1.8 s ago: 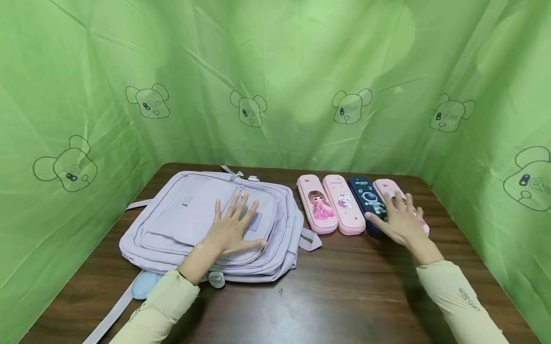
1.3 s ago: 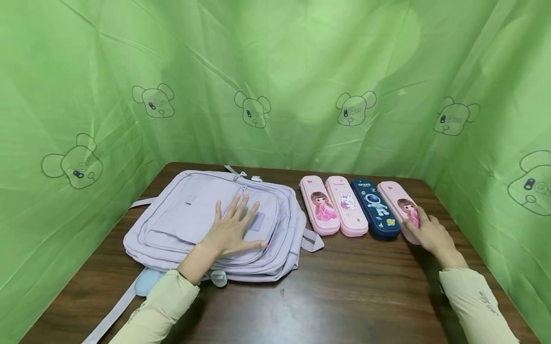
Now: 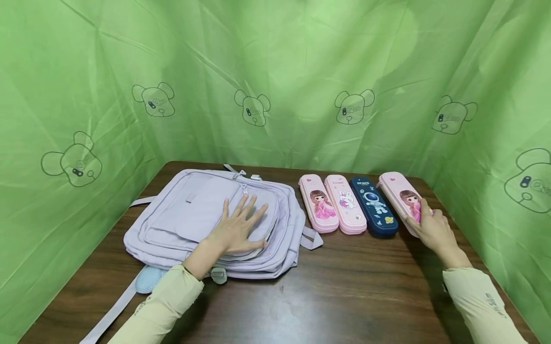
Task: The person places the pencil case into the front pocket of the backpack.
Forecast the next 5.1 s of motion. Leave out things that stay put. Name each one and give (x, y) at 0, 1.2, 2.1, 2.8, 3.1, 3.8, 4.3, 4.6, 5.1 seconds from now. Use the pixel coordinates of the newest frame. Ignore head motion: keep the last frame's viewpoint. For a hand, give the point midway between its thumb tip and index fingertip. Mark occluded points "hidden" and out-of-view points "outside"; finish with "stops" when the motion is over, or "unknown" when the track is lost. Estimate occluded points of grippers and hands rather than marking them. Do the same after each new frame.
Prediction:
pink princess pencil case: (404, 201) (405, 200) (403, 200) (379, 188) (352, 191) (289, 227) (257, 230) (255, 229) (237, 230)
left hand: (264, 224) (218, 199) (210, 214) (189, 217) (185, 220) (179, 220) (177, 219) stops
right hand: (416, 209) (420, 208) (417, 209) (395, 198) (369, 200) (303, 232) (273, 237) (269, 236) (249, 234)

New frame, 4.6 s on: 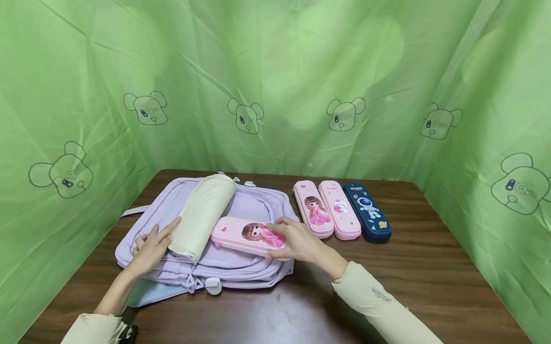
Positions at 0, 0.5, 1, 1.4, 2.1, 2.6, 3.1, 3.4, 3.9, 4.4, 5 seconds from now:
pink princess pencil case: (250, 236) (232, 238) (228, 237) (224, 236) (217, 237) stops
right hand: (264, 242) (244, 242) (244, 236) (247, 237) (228, 233) (236, 237) (234, 237) (228, 240) (224, 243) (238, 232) (343, 198)

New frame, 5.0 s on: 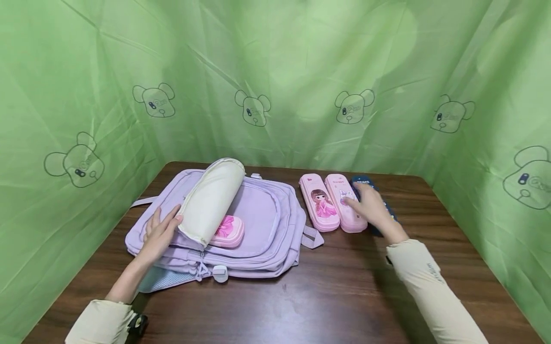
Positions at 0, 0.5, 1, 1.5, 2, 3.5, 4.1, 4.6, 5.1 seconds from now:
navy astronaut pencil case: (370, 194) (376, 202) (381, 179) (365, 171) (353, 167) (310, 177) (294, 188) (281, 201) (273, 204)
right hand: (350, 191) (387, 208) (392, 192) (378, 182) (367, 177) (325, 188) (308, 200) (295, 210) (289, 214)

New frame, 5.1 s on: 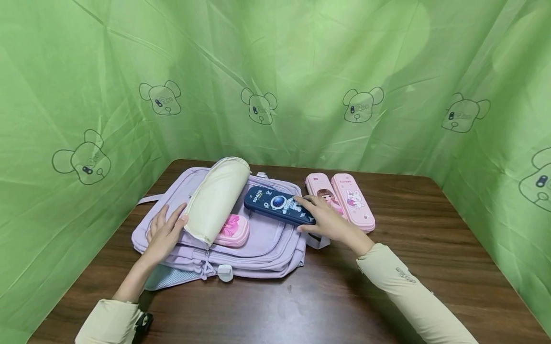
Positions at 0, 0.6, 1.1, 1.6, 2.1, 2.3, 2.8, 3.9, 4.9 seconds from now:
navy astronaut pencil case: (279, 205) (268, 209) (266, 208) (268, 209) (262, 209) (259, 208) (255, 207) (247, 206) (248, 206)
right hand: (294, 214) (282, 217) (284, 210) (305, 218) (296, 223) (293, 221) (285, 219) (262, 217) (338, 194)

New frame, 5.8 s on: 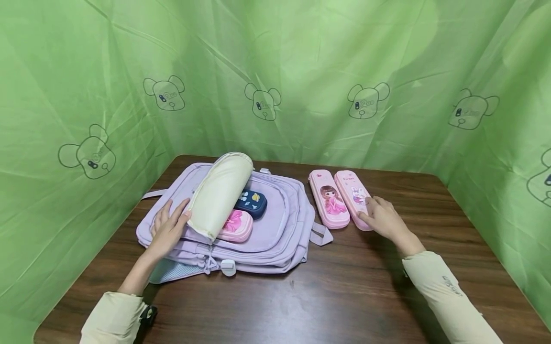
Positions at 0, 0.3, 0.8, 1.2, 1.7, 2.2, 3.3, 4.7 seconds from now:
pink bunny pencil case: (356, 198) (357, 198) (359, 198) (360, 199) (359, 199) (360, 199) (284, 194) (264, 210)
right hand: (364, 206) (367, 208) (369, 209) (371, 211) (370, 211) (370, 210) (298, 203) (277, 220)

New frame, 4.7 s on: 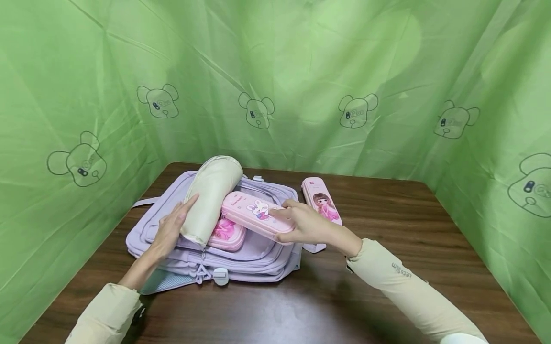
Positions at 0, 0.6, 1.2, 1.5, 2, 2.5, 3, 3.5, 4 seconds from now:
pink bunny pencil case: (258, 215) (246, 223) (239, 225) (240, 227) (245, 225) (247, 226) (237, 225) stops
left hand: (185, 203) (176, 205) (177, 207) (179, 204) (176, 196) (170, 197) (169, 197) (173, 200) (174, 202)
right hand: (271, 226) (261, 234) (253, 240) (254, 240) (266, 231) (274, 234) (258, 231) (249, 230) (257, 230)

